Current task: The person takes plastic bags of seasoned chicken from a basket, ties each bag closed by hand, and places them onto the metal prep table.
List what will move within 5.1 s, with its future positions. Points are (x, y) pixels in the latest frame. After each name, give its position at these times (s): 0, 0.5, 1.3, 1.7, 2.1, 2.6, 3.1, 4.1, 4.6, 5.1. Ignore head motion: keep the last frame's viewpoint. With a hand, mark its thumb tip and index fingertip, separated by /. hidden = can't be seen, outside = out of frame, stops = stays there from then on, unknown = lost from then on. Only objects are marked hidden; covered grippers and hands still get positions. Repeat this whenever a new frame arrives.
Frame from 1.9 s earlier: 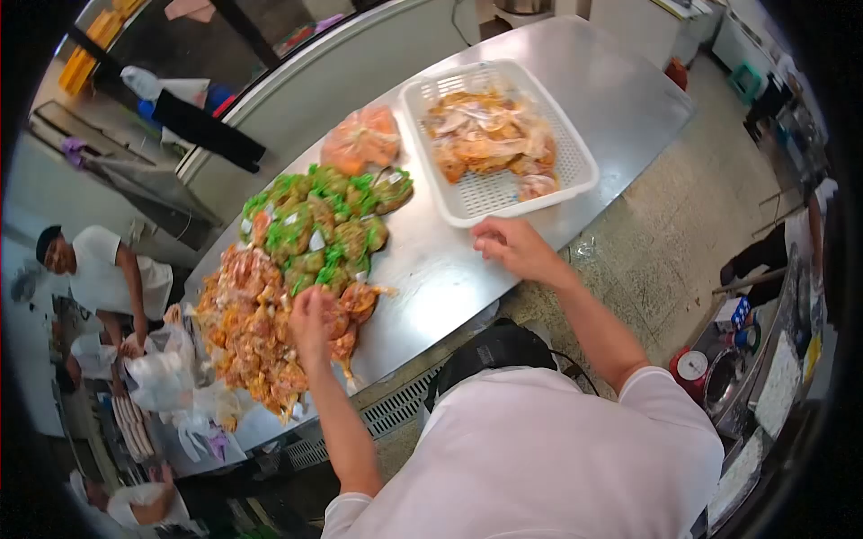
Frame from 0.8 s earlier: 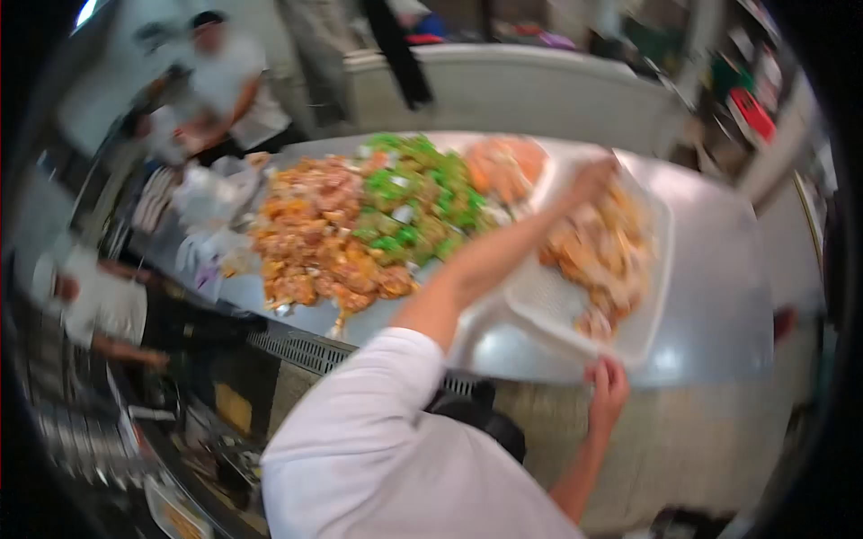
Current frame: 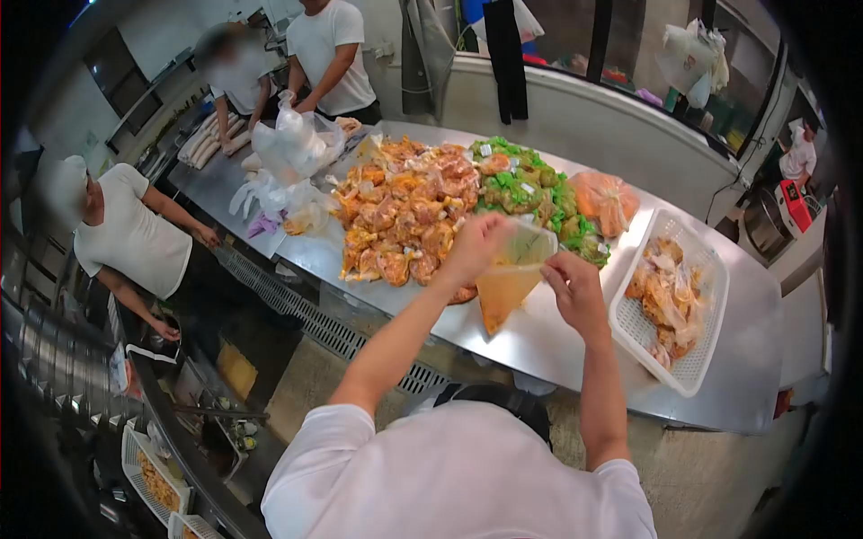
clear bag of seasoned chicken: (504, 280) (509, 279) (510, 311) (479, 309) (481, 295) (464, 323) (449, 288) (393, 211) hidden hidden
left hand: (517, 231)/(513, 238) (518, 274)/(514, 253) (509, 330)/(505, 331) (479, 307)/(476, 314) (475, 286)/(479, 295) (463, 314)/(457, 320) (444, 293)/(444, 300) (410, 222)/(410, 209) (450, 221)/(448, 217) (476, 270)/(477, 266)
right hand: (549, 267)/(554, 268) (513, 269)/(510, 258) (509, 281)/(509, 277) (511, 288)/(508, 260) (480, 286)/(483, 295) (463, 309)/(472, 312) (450, 307)/(456, 307) (548, 288)/(557, 272) (702, 279)/(709, 276) (718, 263)/(718, 261)

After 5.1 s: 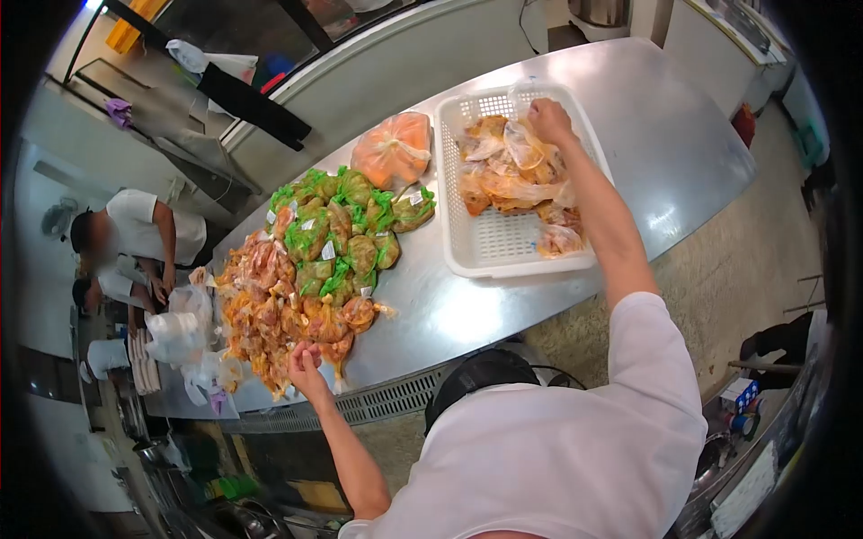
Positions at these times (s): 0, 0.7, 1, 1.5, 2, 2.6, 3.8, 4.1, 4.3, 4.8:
clear bag of seasoned chicken: (526, 146) (357, 328) (355, 363) (343, 373) (320, 385) (331, 372) (319, 379) (328, 384) (309, 381) (249, 307)
left hand: (304, 349)/(306, 343) (390, 306)/(370, 284) (359, 356)/(362, 352) (373, 377)/(375, 371) (336, 388)/(340, 391) (323, 362)/(338, 371) (335, 376)/(345, 379) (344, 387)/(336, 374) (321, 384)/(317, 368) (263, 312)/(253, 302)
right hand: (531, 113)/(532, 110) (323, 323)/(329, 315) (346, 348)/(342, 334) (330, 369)/(324, 360) (327, 380)/(306, 366) (341, 393)/(352, 389) (338, 390)/(335, 385) (325, 379)/(329, 376) (313, 362)/(310, 357) (487, 191)/(498, 172)

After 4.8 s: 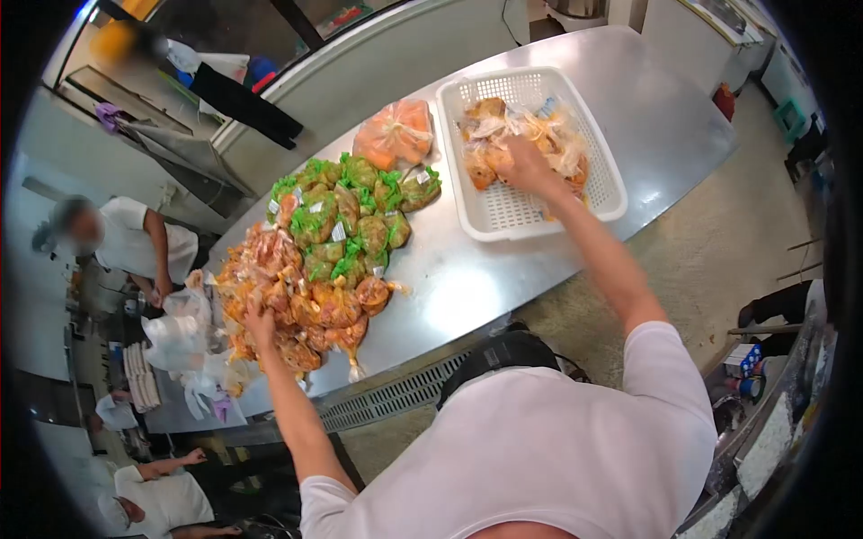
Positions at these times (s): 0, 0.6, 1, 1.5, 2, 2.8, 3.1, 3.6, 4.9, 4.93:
clear bag of seasoned chicken: (514, 146) (495, 109) (390, 257) (365, 341) (367, 348) (364, 332) (371, 301) (375, 318) (352, 341) (351, 342)
left hand: (269, 306)/(258, 297) (354, 268)/(356, 262) (425, 266)/(418, 251) (389, 340)/(393, 340) (382, 359)/(384, 363) (375, 329)/(373, 332) (364, 309)/(381, 316) (372, 330)/(381, 319) (358, 344)/(360, 339) (358, 343)/(360, 337)
right hand: (497, 164)/(506, 147) (467, 86)/(477, 90) (330, 238)/(330, 223) (349, 324)/(355, 320) (358, 308)/(370, 307) (382, 318)/(385, 312) (371, 334)/(381, 331) (369, 319)/(372, 323) (366, 356)/(368, 350) (365, 355)/(365, 349)

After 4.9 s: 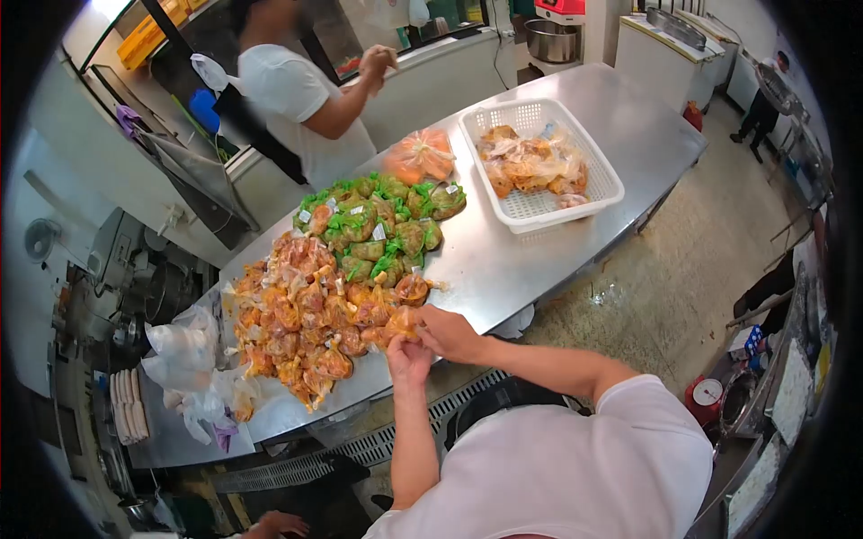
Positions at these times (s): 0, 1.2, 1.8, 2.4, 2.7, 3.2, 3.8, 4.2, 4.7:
clear bag of seasoned chicken: (403, 325) (362, 290) hidden hidden hidden hidden hidden hidden hidden
clear bag of seasoned chicken: (498, 141) (498, 141) (499, 137) (477, 226) (453, 309) (422, 331) (423, 329) (439, 304) (439, 293)
left hand: (405, 331)/(407, 325) (377, 288)/(361, 274) (496, 121)/(492, 125) (438, 158)/(439, 168) (411, 250)/(400, 237) (457, 348)/(445, 332) (441, 323)/(442, 314) (455, 307)/(460, 315) (434, 282)/(432, 294)
right hand: (422, 330)/(422, 324) (522, 248)/(513, 237) (604, 242)/(596, 237) (506, 195)/(506, 185) (449, 272)/(447, 269) (398, 306)/(404, 303) (431, 313)/(430, 304) (436, 277)/(438, 274) (465, 237)/(448, 225)

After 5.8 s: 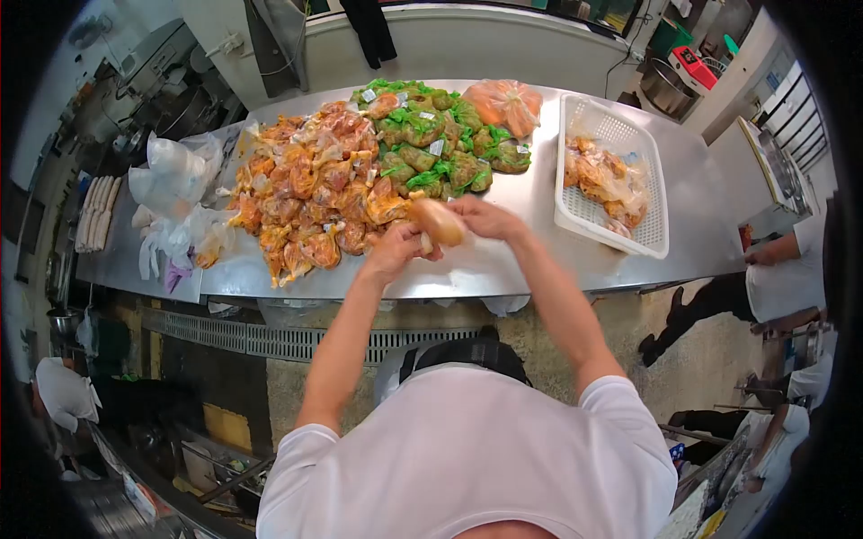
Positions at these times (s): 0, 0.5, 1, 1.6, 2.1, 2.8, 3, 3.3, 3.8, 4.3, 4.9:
clear bag of seasoned chicken: (437, 222) (397, 225) (412, 271) (334, 183) hidden hidden hidden hidden hidden hidden hidden
clear bag of seasoned chicken: hidden hidden hidden hidden (641, 176) (668, 160) (579, 183) (466, 221) (380, 229) (374, 233) (442, 252)
left hand: (432, 241)/(436, 243) (408, 240)/(413, 237) (415, 273)/(416, 263) (355, 183)/(344, 168) (650, 184)/(644, 176) (678, 126)/(677, 133) (604, 135)/(606, 142) (458, 177)/(447, 181) (344, 212)/(305, 175) (404, 248)/(397, 237) (448, 270)/(446, 272)
right hand: (436, 226)/(437, 237) (421, 249)/(426, 241) (411, 244)/(417, 250) (581, 242)/(575, 230) (632, 262)/(625, 256) (668, 196)/(665, 183) (584, 198)/(580, 173) (520, 206)/(519, 198) (378, 227)/(378, 211) (366, 247)/(361, 228) (416, 223)/(414, 211)

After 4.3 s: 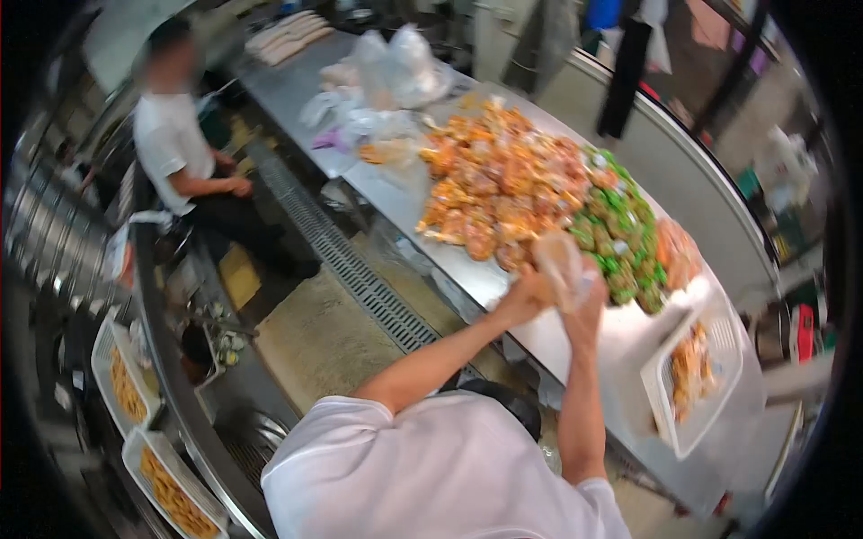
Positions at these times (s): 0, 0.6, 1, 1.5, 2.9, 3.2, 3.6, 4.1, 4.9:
clear bag of seasoned chicken: (556, 274) (578, 327) (588, 352) (593, 370) (594, 397) (595, 411) (570, 319) hidden hidden
clear bag of seasoned chicken: hidden hidden hidden hidden hidden hidden hidden (722, 370) (742, 381)
left hand: (556, 300)/(558, 288) (566, 341)/(562, 341) (578, 361)/(566, 362) (613, 362)/(596, 360) (595, 397)/(597, 396) (589, 410)/(590, 397) (573, 339)/(575, 315) (688, 347)/(688, 341) (749, 362)/(743, 368)
right hand: (554, 282)/(561, 265) (588, 294)/(589, 283) (618, 323)/(615, 322) (629, 362)/(623, 372) (603, 415)/(606, 409) (611, 413)/(611, 411) (641, 403)/(641, 390) (684, 452)/(685, 442) (695, 465)/(698, 457)

